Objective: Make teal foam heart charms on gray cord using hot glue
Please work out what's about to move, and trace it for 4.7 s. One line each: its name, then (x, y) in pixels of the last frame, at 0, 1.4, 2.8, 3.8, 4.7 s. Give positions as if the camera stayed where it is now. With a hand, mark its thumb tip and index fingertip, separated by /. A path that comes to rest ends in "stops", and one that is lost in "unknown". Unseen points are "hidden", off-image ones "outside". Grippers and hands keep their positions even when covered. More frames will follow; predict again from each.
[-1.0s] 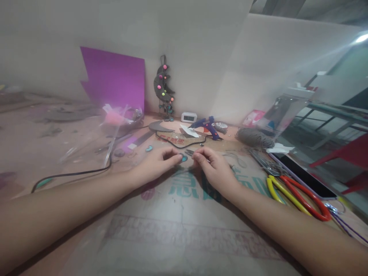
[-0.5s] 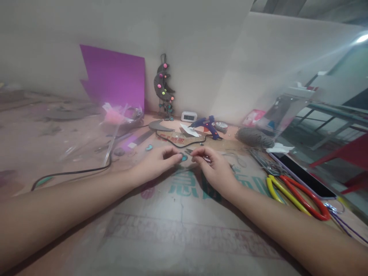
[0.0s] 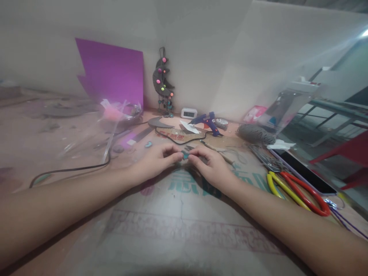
right hand: (188, 156)/(187, 159) (190, 155)/(190, 161) (203, 159)/(197, 158) (193, 151)/(195, 154) (189, 155)/(189, 160)

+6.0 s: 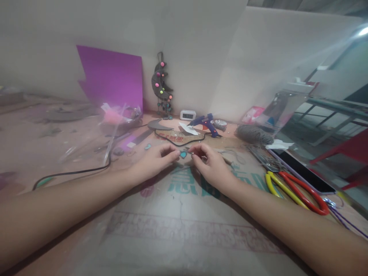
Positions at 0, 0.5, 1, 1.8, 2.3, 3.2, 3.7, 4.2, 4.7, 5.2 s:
teal foam heart charm with gray edging: (183, 154) (184, 157) (185, 158) (183, 157) (184, 155) (184, 156) (184, 158) (184, 158) (154, 135) (154, 142)
left hand: (180, 152)/(179, 158) (181, 154)/(178, 161) (183, 158)/(182, 163) (183, 160)/(181, 165) (182, 156)/(182, 161) (181, 153)/(181, 156) (182, 158)/(183, 161) (181, 155)/(184, 154) (154, 132)/(154, 132) (150, 135)/(152, 136)
right hand: (194, 156)/(189, 152) (188, 156)/(186, 158) (188, 156)/(189, 162) (188, 157)/(189, 163) (188, 155)/(190, 162) (189, 155)/(189, 162) (188, 156)/(188, 162) (188, 157)/(188, 163) (188, 159)/(185, 161) (186, 161)/(183, 164)

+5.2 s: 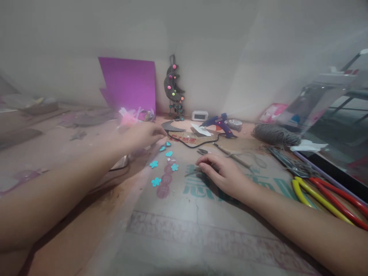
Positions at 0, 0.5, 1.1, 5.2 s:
flat teal foam heart: (169, 153) (171, 154) (181, 149) (198, 170)
left hand: (164, 137)/(166, 138) (167, 153)/(174, 153) (179, 148)/(186, 149) (168, 174)/(168, 180)
right hand: (201, 164)/(198, 166) (201, 165)/(197, 167) (199, 168)/(197, 165) (204, 166)/(204, 172)

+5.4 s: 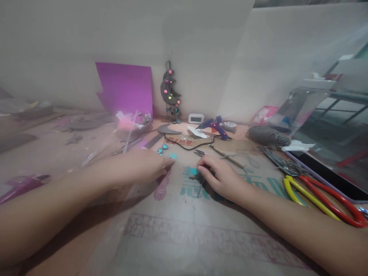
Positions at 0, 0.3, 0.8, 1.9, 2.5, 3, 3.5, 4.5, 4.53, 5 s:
flat teal foam heart: (194, 172) (194, 171) (194, 171) (193, 171) (192, 166) (193, 168) (194, 170) (194, 169) (194, 169) (191, 164)
blue hot glue gun: (214, 125) (214, 125) (214, 125) (214, 125) (214, 125) (214, 125) (214, 125) (226, 112) (228, 111) (247, 146)
left hand: (165, 170)/(167, 170) (180, 163)/(182, 166) (190, 169)/(188, 176) (189, 170)/(187, 176) (189, 165)/(184, 172) (187, 168)/(186, 173) (188, 169)/(188, 175) (189, 168)/(186, 175) (189, 167)/(186, 174) (188, 163)/(185, 170)
right hand: (199, 167)/(199, 172) (200, 166)/(200, 172) (199, 167)/(200, 174) (198, 167)/(200, 175) (204, 163)/(200, 168) (218, 151)/(220, 156) (228, 135)/(228, 130) (221, 120)/(221, 125) (222, 120)/(222, 124) (234, 152)/(234, 155)

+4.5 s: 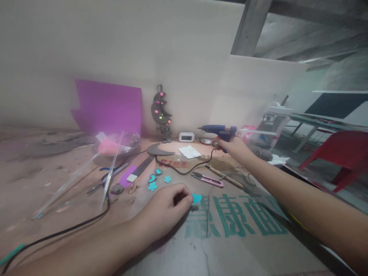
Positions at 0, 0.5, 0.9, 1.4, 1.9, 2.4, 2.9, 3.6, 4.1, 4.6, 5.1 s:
flat teal foam heart: (197, 199) (193, 191) (191, 186) (196, 196) (200, 201) (199, 202) (191, 186) stops
blue hot glue gun: (219, 131) (247, 168) (239, 192) (238, 188) (236, 199) (235, 205) (236, 192) (233, 198) stops
left hand: (191, 197)/(189, 206) (189, 192)/(186, 200) (187, 188)/(181, 197) (190, 195)/(188, 204) (192, 200)/(192, 209) (192, 201)/(191, 210) (186, 186)/(181, 197) stops
right hand: (215, 140)/(214, 143) (235, 174)/(234, 177) (228, 199)/(226, 196) (225, 193)/(223, 192) (223, 203)/(218, 201) (223, 211)/(220, 207) (224, 201)/(224, 200) (222, 207)/(228, 206) (220, 208)/(225, 206) stops

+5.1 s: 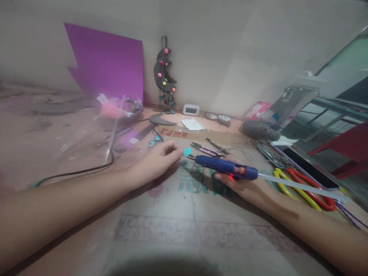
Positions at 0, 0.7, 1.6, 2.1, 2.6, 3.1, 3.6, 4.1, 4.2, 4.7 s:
blue hot glue gun: (226, 167) (226, 167) (226, 165) (227, 163) (227, 162) (228, 160) (227, 165) (227, 166) (227, 165) (230, 160)
right hand: (213, 173)/(219, 173) (213, 173)/(218, 172) (214, 169)/(217, 168) (214, 168)/(219, 167) (214, 166)/(220, 167) (217, 166)/(222, 168) (214, 170)/(218, 170) (215, 170)/(219, 171) (214, 170)/(219, 171) (218, 165)/(224, 167)

